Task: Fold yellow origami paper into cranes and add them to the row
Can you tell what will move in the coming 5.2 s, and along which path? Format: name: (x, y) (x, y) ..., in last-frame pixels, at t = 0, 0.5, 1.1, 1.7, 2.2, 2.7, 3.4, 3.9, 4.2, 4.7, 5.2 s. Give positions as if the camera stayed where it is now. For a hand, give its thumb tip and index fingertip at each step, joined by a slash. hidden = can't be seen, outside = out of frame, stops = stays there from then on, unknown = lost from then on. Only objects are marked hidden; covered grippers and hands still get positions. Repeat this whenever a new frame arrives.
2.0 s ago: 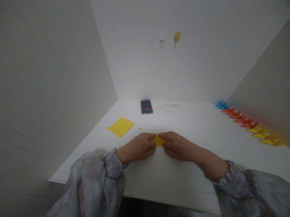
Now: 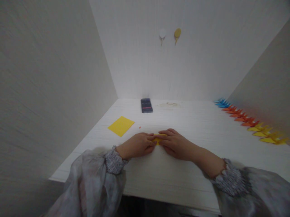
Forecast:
left hand: (155, 147)/(156, 148) (155, 148)/(156, 146) (155, 149)/(157, 145) (155, 151)/(157, 146) (156, 151)/(156, 146) (154, 152)/(156, 145) (146, 144)/(147, 142) (154, 145)/(158, 139) (153, 143)/(158, 138) (151, 144)/(154, 138) unknown
right hand: (165, 146)/(156, 144) (163, 146)/(157, 145) (163, 145)/(157, 145) (168, 145)/(162, 138) (168, 138)/(165, 138) (163, 143)/(157, 138) (162, 144)/(157, 139) (162, 143)/(157, 142) (163, 142)/(156, 138) (169, 141)/(161, 138) (166, 139)/(163, 134)

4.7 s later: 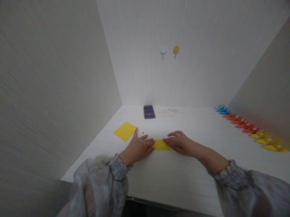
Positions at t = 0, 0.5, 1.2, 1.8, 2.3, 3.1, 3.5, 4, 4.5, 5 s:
folded yellow origami paper: (160, 145) (160, 145) (163, 144) (163, 131) (165, 134) (166, 138) (167, 139) (170, 147) (169, 138) (169, 138)
right hand: (172, 146)/(164, 143) (168, 143)/(166, 139) (165, 138)/(166, 138) (168, 134)/(168, 135) (169, 135)/(168, 135) (172, 136)/(168, 135) (171, 135)/(165, 133) (165, 138)/(166, 140) (171, 133)/(169, 134) (171, 133)/(170, 134)

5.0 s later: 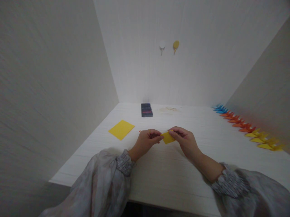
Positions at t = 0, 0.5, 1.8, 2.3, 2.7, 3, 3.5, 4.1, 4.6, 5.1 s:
folded yellow origami paper: (168, 137) (168, 138) (170, 142) (167, 137) (168, 138) (165, 148) (153, 135) (163, 145) (161, 143) (159, 139)
left hand: (164, 137)/(162, 137) (164, 138)/(162, 138) (166, 139)/(163, 141) (163, 136)/(160, 138) (164, 138)/(162, 139) (165, 137)/(162, 138) (152, 127)/(150, 130) (163, 136)/(160, 137) (161, 136)/(158, 137) (156, 131)/(154, 134)
right hand: (170, 132)/(169, 133) (169, 133)/(169, 134) (170, 132)/(171, 135) (169, 132)/(167, 133) (170, 133)/(169, 136) (164, 139)/(165, 143) (173, 132)/(173, 136) (164, 137)/(164, 143) (165, 137)/(165, 143) (163, 143)/(163, 133)

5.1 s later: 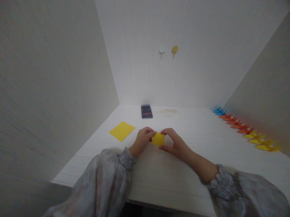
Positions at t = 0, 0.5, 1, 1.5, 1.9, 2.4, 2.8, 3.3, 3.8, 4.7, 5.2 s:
folded yellow origami paper: (158, 139) (159, 139) (160, 139) (163, 140) (162, 144) (162, 145) (161, 146) stops
left hand: (156, 132)/(154, 134) (158, 130)/(158, 134) (159, 130)/(161, 132) (161, 133)/(161, 133) (159, 138)/(159, 138) (162, 139)/(162, 140) (161, 138)/(162, 141) (161, 138)/(162, 140) (160, 137)/(160, 140) (161, 136)/(159, 139) (163, 139)/(160, 140)
right hand: (162, 144)/(162, 134) (161, 146)/(158, 135) (166, 138)/(159, 132) (168, 133)/(160, 132) (166, 137)/(162, 132) (165, 138)/(162, 137) (166, 141)/(161, 138) (168, 142)/(162, 140) (169, 143)/(161, 141) (166, 140)/(164, 139) (164, 140)/(163, 143)

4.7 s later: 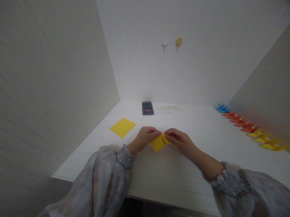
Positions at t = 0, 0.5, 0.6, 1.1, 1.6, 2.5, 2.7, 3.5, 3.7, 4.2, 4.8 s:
right hand: (167, 137)/(165, 136) (165, 137)/(164, 140) (164, 137)/(164, 140) (164, 137)/(165, 140) (163, 139)/(164, 142) (169, 132)/(170, 134) (170, 132)/(171, 135) (172, 131)/(171, 134) (168, 132)/(168, 135) (164, 138)/(165, 142) (172, 134)/(173, 138)

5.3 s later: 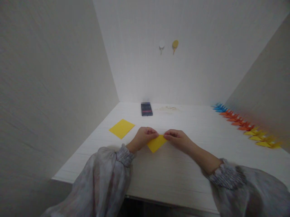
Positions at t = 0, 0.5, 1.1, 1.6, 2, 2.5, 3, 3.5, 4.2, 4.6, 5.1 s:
folded yellow origami paper: (157, 143) (159, 149) (164, 134) (162, 132) (165, 139) (163, 139) (161, 142) (161, 141) (158, 140) stops
left hand: (160, 135)/(158, 136) (162, 138)/(161, 140) (156, 129)/(154, 131) (163, 135)/(162, 137) (164, 139)/(163, 140) (160, 134)/(161, 139) (160, 133)/(160, 140) (159, 133)/(161, 138) (157, 132)/(156, 137) (158, 132)/(157, 137) (158, 130)/(159, 134)
right hand: (164, 136)/(164, 138) (165, 139)/(166, 142) (172, 133)/(173, 136) (163, 141)/(161, 137) (164, 134)/(166, 127) (164, 135)/(163, 135) (167, 139)/(159, 134) (168, 140)/(160, 136) (167, 139)/(158, 136) (168, 139)/(159, 136) (167, 138)/(160, 129)

